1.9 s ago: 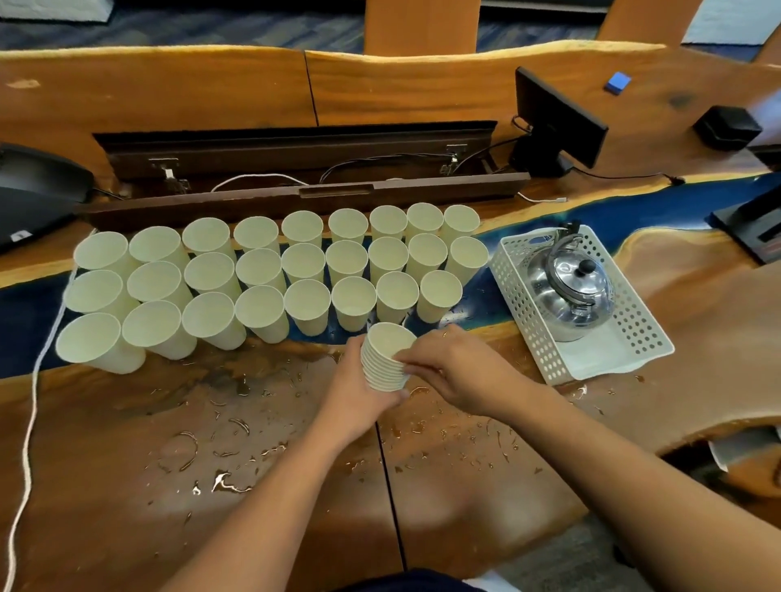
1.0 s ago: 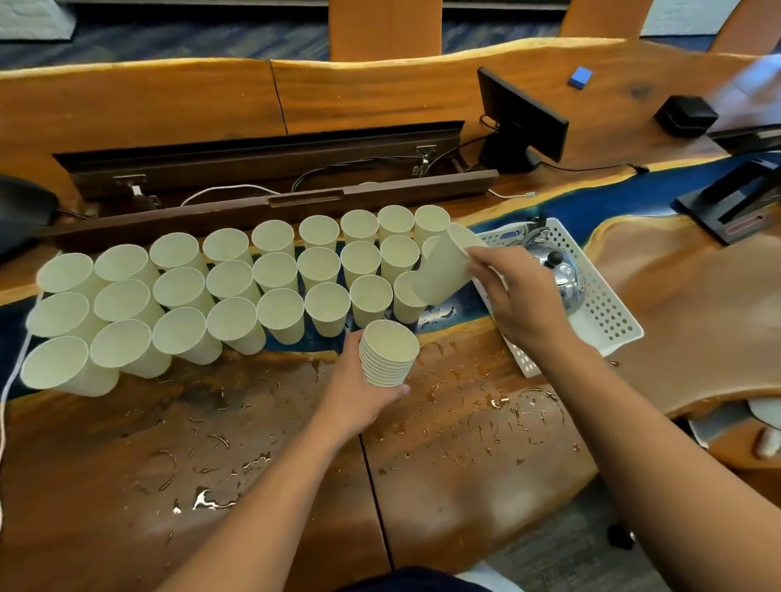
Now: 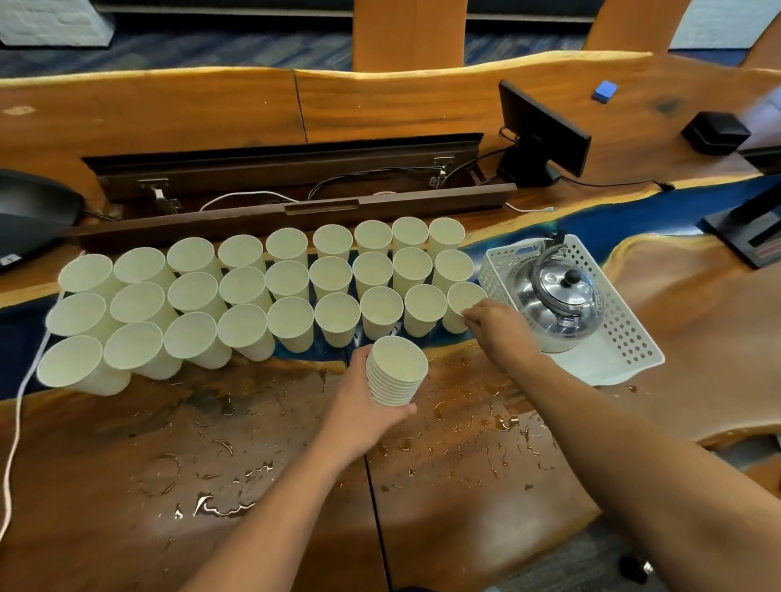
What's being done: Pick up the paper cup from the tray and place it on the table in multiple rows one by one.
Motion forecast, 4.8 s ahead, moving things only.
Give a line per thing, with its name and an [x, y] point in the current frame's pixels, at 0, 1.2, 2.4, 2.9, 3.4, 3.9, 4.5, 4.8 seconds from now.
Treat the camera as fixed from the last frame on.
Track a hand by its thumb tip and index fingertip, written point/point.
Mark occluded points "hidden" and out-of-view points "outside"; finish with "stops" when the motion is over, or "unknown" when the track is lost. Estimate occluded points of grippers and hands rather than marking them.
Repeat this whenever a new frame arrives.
stack of paper cups: [395, 371] [394, 372] [192, 450] [93, 493] [48, 515] [44, 528] stops
paper cup: hidden hidden [183, 427] outside [44, 416] [58, 434] [55, 427] [16, 435]
left hand: [419, 407]/[384, 344] [417, 407]/[382, 344] [229, 473]/[179, 417] [134, 511]/[66, 463] [98, 534]/[21, 496] [89, 547]/[14, 508] stops
right hand: [468, 321]/[463, 316] [462, 324]/[461, 314] [191, 460]/[160, 451] [16, 493]/[12, 464] [101, 431]/[55, 423] [103, 446]/[71, 442] [97, 440]/[64, 429] [21, 444]/[4, 417]

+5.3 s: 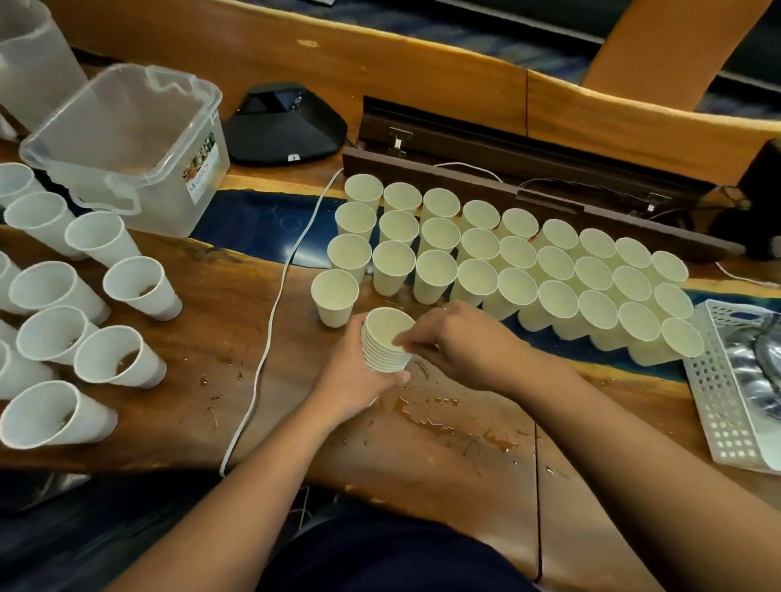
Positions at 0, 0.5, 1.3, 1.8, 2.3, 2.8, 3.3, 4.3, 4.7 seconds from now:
stack of paper cups: [383, 350] [398, 349] [354, 336] [348, 340] [344, 338] [340, 326] [338, 323] [412, 358] [419, 351]
paper cup: [389, 330] [407, 327] [424, 271] [391, 317] [387, 303] stops
left hand: [413, 376]/[380, 315] [429, 375]/[397, 312] [380, 365]/[346, 308] [375, 365]/[338, 311] [369, 363]/[332, 309] [365, 353]/[331, 297] [364, 349]/[328, 294] [438, 385]/[418, 318] [447, 378]/[424, 314]
right hand: [408, 346]/[390, 337] [420, 351]/[407, 338] [446, 297]/[436, 281] [412, 345]/[399, 331] [408, 326]/[396, 311] [398, 324]/[390, 306] [399, 319]/[390, 302] [439, 355]/[420, 346] [441, 349]/[430, 337]

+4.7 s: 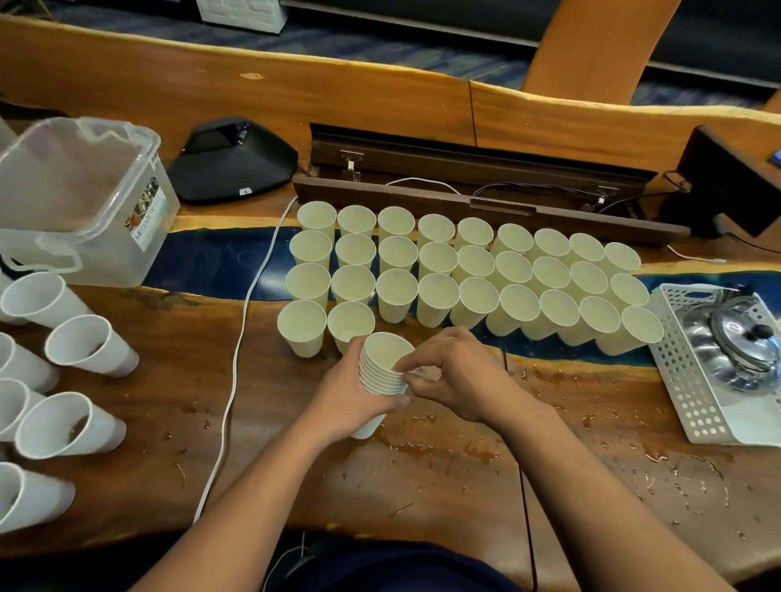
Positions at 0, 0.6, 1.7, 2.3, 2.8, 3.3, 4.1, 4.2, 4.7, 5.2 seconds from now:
stack of paper cups: [382, 376] [383, 375] [367, 377] [370, 378] [402, 387] [431, 373] [417, 369] stops
paper cup: [389, 354] [411, 315] [395, 327] stops
paper cup: hidden hidden hidden hidden [410, 364] [449, 344] [460, 341] [452, 345] [444, 335] [445, 331]
left hand: [413, 400]/[383, 337] [407, 404]/[382, 342] [393, 405]/[365, 345] [397, 405]/[367, 345] [436, 410]/[406, 353] [469, 401]/[437, 340] [444, 398]/[416, 343] [444, 398]/[414, 342] [444, 395]/[413, 338] [448, 401]/[420, 346]
right hand: [402, 373]/[390, 362] [431, 328]/[422, 312] [405, 351]/[396, 340] [397, 337]/[393, 310] [424, 381]/[406, 372] [454, 371]/[446, 356] [470, 367]/[464, 355] [463, 370]/[455, 360] [451, 357]/[444, 347] [457, 356]/[449, 342]

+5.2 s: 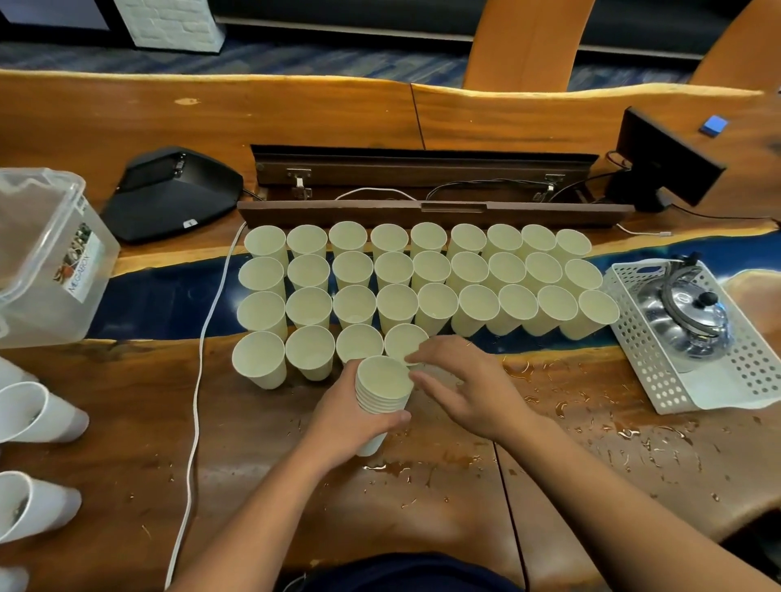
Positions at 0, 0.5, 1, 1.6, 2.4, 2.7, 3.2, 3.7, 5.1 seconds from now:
stack of paper cups: [382, 391] [414, 402] [429, 397] [410, 393] [408, 391] [408, 391] [413, 395] [447, 406] [471, 414]
paper cup: hidden [421, 380] [438, 374] [482, 300] [448, 347] stops
paper cup: hidden hidden hidden hidden hidden hidden hidden [461, 386] [495, 349]
left hand: [414, 418]/[381, 364] [449, 425]/[419, 368] [464, 424]/[437, 361] [438, 421]/[408, 365] [437, 419]/[406, 362] [438, 418]/[406, 360] [449, 421]/[418, 368] [486, 430]/[450, 371] [503, 441]/[468, 385]
right hand: [414, 372]/[406, 358] [441, 406]/[427, 403] [454, 404]/[445, 396] [502, 320]/[499, 307] [465, 370]/[454, 358] [463, 370]/[455, 355] [440, 403]/[427, 383] [473, 413]/[466, 401] [510, 367]/[496, 356]

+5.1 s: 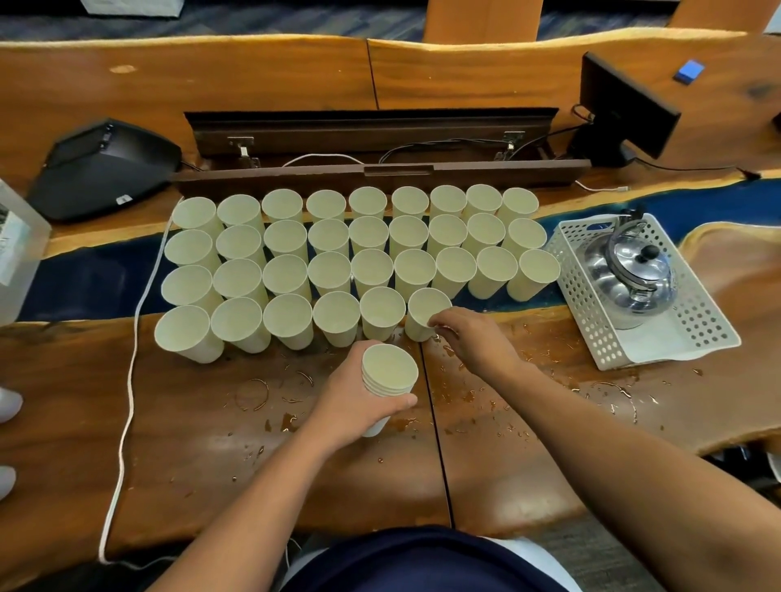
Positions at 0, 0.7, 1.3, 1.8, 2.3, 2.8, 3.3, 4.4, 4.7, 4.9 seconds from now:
stack of paper cups: [387, 376] [395, 368] [435, 356] [437, 362] [429, 363] [425, 361] [423, 363] stops
paper cup: hidden hidden [442, 337] [487, 284] [476, 318] [470, 311] [467, 312] [469, 309] stops
left hand: [417, 400]/[387, 347] [427, 394]/[399, 342] [474, 374]/[453, 326] [472, 386]/[444, 330] [462, 387]/[434, 334] [459, 385]/[430, 330] [454, 385]/[428, 332] [451, 387]/[423, 334] stops
right hand: [440, 329]/[429, 319] [420, 357]/[413, 355] [464, 360]/[448, 356] [515, 300]/[505, 287] [491, 345]/[482, 332] [481, 329]/[469, 316] [455, 336]/[447, 312] [479, 332]/[478, 321] [470, 329]/[472, 301] [447, 327]/[443, 321]

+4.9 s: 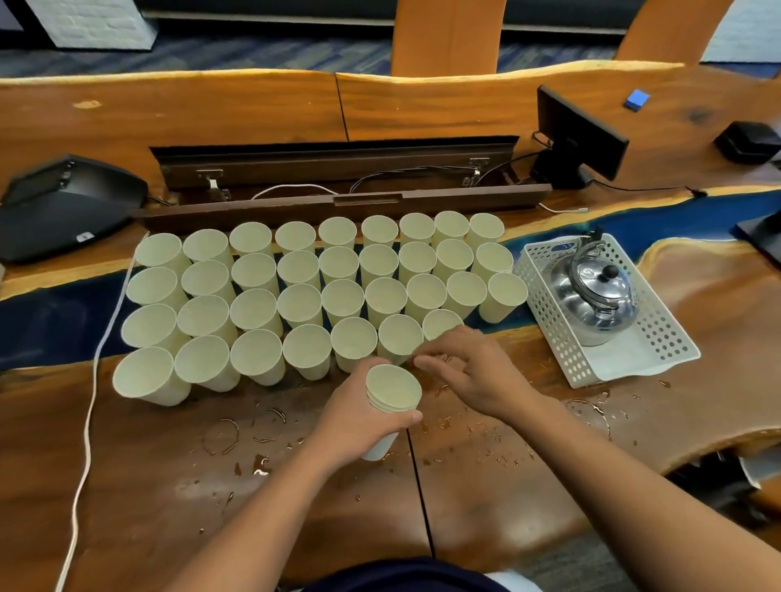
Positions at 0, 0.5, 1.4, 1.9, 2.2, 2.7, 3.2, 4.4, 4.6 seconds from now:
stack of paper cups: [390, 399] [418, 394] [441, 380] [447, 394] [450, 390] [448, 383] [448, 387] [450, 392] [448, 382]
paper cup: hidden [440, 361] [537, 305] [497, 329] [495, 327] [499, 327] [516, 320] stops
paper cup: hidden hidden hidden hidden hidden hidden [460, 357] [484, 354] [526, 289]
left hand: [423, 418]/[394, 367] [460, 394]/[434, 353] [477, 393]/[448, 346] [482, 410]/[452, 359] [483, 405]/[454, 355] [482, 398]/[453, 349] [493, 382]/[465, 347] [497, 400]/[476, 349] [486, 390]/[462, 344]
right hand: [416, 359]/[413, 353] [454, 379]/[435, 378] [540, 322]/[532, 308] [498, 354]/[492, 346] [494, 352]/[489, 343] [488, 357]/[488, 329] [489, 373]/[473, 374] [498, 381]/[496, 364] [557, 304]/[547, 288]

